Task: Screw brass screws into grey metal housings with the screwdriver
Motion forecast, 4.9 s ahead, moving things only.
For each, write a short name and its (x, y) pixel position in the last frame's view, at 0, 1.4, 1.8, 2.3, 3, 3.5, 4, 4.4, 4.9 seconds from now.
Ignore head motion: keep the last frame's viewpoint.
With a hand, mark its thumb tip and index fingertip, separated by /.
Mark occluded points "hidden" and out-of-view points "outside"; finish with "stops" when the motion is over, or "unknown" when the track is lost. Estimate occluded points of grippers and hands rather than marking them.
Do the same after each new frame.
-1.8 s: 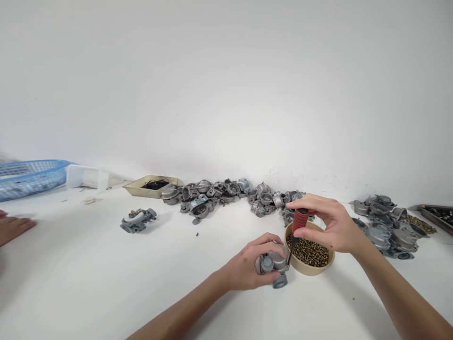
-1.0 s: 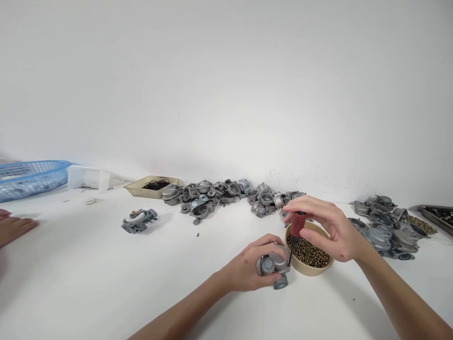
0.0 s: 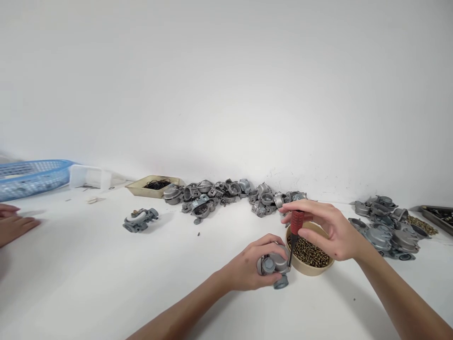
red-handled screwdriver: (294, 234) (294, 236) (293, 236) (315, 205) (310, 207) (309, 207) (313, 204) stops
left hand: (281, 277)/(287, 264) (281, 274)/(287, 261) (278, 273)/(286, 260) (277, 271)/(285, 259) (264, 253)/(277, 266) (263, 255)/(277, 267) (270, 259)/(275, 266) (280, 282)/(275, 265) (280, 280)/(274, 265)
right hand: (297, 227)/(282, 209) (297, 231)/(287, 212) (290, 230)/(283, 214) (314, 200)/(313, 186) (309, 200)/(308, 190) (307, 201)/(307, 191) (311, 197)/(312, 187) (314, 198)/(313, 188) (312, 199)/(310, 190)

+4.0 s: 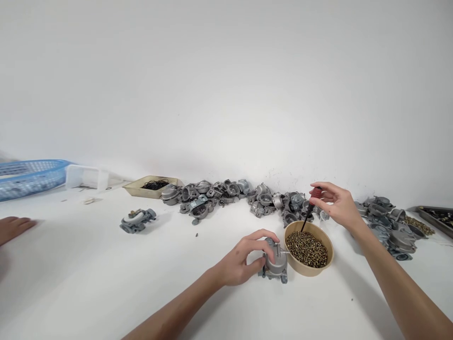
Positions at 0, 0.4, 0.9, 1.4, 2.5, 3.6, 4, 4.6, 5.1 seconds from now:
red-handled screwdriver: (311, 205) (314, 207) (313, 207) (303, 214) (312, 213) (305, 220) stops
left hand: (268, 259)/(273, 267) (278, 283)/(272, 266) (278, 281)/(272, 266) (278, 281)/(272, 266) (270, 259)/(279, 269) (277, 284)/(272, 269) (274, 282)/(275, 267) (274, 280)/(282, 265) (281, 280)/(286, 253)
right hand: (309, 198)/(310, 188) (312, 199)/(311, 189) (310, 200)/(308, 191) (302, 207)/(301, 197) (314, 203)/(314, 190) (305, 211)/(304, 197) stops

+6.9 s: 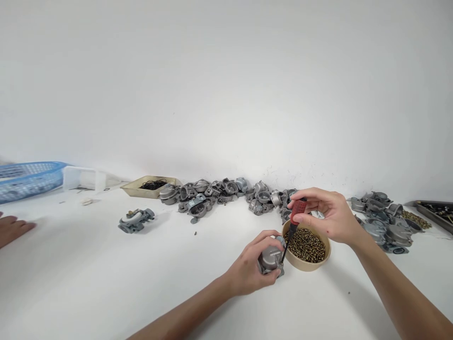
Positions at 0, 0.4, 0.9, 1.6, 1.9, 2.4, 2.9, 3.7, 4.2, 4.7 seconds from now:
red-handled screwdriver: (294, 225) (291, 229) (286, 229) (290, 232) (290, 234) (290, 231) (289, 232) stops
left hand: (275, 273)/(281, 253) (277, 271)/(281, 256) (277, 269)/(280, 250) (279, 273)/(281, 255) (286, 275)/(282, 256) stops
right hand: (293, 217)/(290, 201) (296, 219)/(281, 205) (287, 226)/(279, 208) (290, 229)/(279, 215) (292, 230)/(279, 215) (286, 231)/(277, 209) (291, 226)/(275, 204) (289, 225)/(278, 208) (288, 225)/(278, 211) (292, 224)/(278, 207)

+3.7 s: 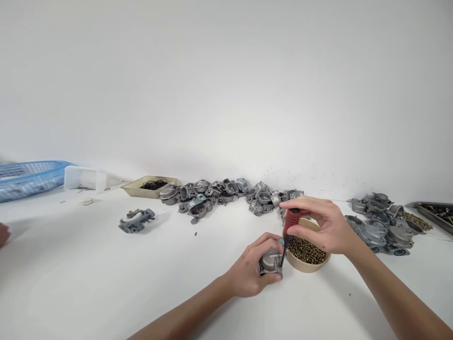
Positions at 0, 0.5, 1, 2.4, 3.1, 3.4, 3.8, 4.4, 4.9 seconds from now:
red-handled screwdriver: (288, 234) (289, 234) (288, 235) (286, 237) (285, 233) (292, 224) (321, 212) (314, 241) (314, 245)
grey metal housing with cover: (270, 261) (271, 260) (271, 260) (271, 261) (269, 256) (269, 251) (267, 253) (266, 254) (265, 256)
left hand: (287, 278)/(282, 258) (286, 277)/(282, 257) (286, 278)/(281, 258) (286, 278)/(281, 257) (282, 270)/(280, 251) (278, 264)/(279, 246) (278, 258)/(277, 244) (263, 235)/(271, 233) (251, 220)/(257, 231)
right hand: (289, 227)/(279, 209) (289, 226)/(279, 212) (292, 225)/(278, 208) (283, 230)/(275, 214) (286, 227)/(277, 215) (285, 221)/(290, 207) (318, 213)/(328, 213) (318, 239)/(311, 237) (266, 262)/(255, 235)

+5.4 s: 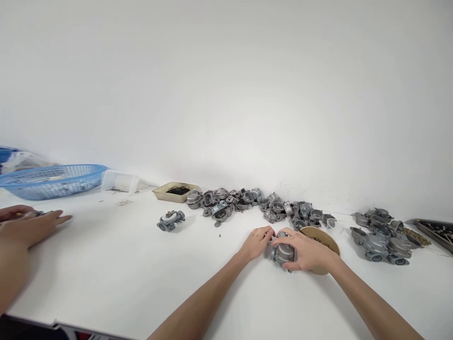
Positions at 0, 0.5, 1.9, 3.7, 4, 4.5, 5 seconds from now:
grey metal housing with cover: (283, 252) (301, 235) (406, 237) (399, 242) stops
left hand: (271, 232)/(275, 240) (272, 233)/(274, 242) (274, 243)/(277, 248) (272, 244)/(276, 247) (273, 245)/(277, 247) (269, 238)/(273, 240) (187, 204)/(171, 209)
right hand: (288, 268)/(272, 249) (299, 251)/(285, 237) (393, 230)/(397, 225) unknown

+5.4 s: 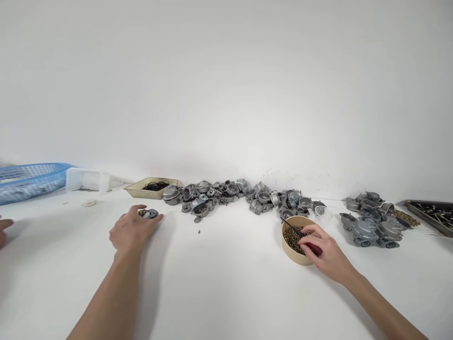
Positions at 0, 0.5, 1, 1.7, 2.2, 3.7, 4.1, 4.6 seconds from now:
grey metal housing with white insert: (147, 217) (242, 218) (270, 254) stops
grey metal housing cover: (202, 205) (202, 205) (202, 205) (202, 205) (197, 204) (268, 237) stops
left hand: (165, 207)/(147, 211) (249, 221)/(245, 209) (281, 268)/(278, 247) (218, 205)/(217, 201) (200, 200)/(195, 197) (265, 242)/(270, 234) (262, 246)/(268, 241) (261, 243)/(263, 239)

